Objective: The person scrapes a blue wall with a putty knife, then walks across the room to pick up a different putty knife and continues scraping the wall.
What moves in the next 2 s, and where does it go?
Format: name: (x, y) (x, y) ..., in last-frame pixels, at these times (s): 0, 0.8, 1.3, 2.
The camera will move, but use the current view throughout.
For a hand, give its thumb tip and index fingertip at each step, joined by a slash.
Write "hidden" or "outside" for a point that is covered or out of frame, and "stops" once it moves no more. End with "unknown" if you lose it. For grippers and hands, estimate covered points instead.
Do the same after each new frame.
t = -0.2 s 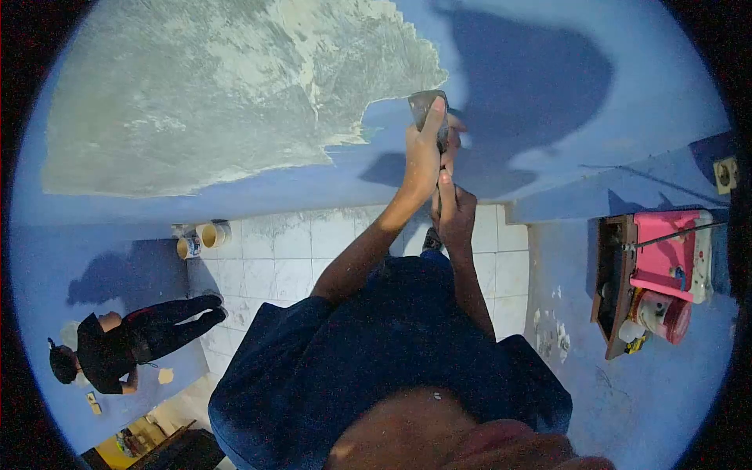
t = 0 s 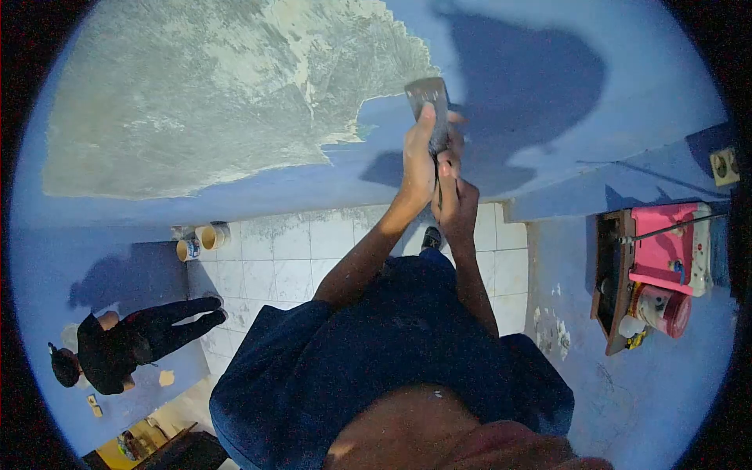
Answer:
metal putty knife: (434, 120) (409, 124) (413, 110) (429, 112)
left hand: (419, 105)/(459, 131) (417, 108)/(436, 137) (415, 102)/(420, 134) (429, 97)/(438, 130)
right hand: (445, 170)/(437, 200) (402, 199)/(405, 180) (381, 173)/(376, 174) (418, 168)/(413, 192)

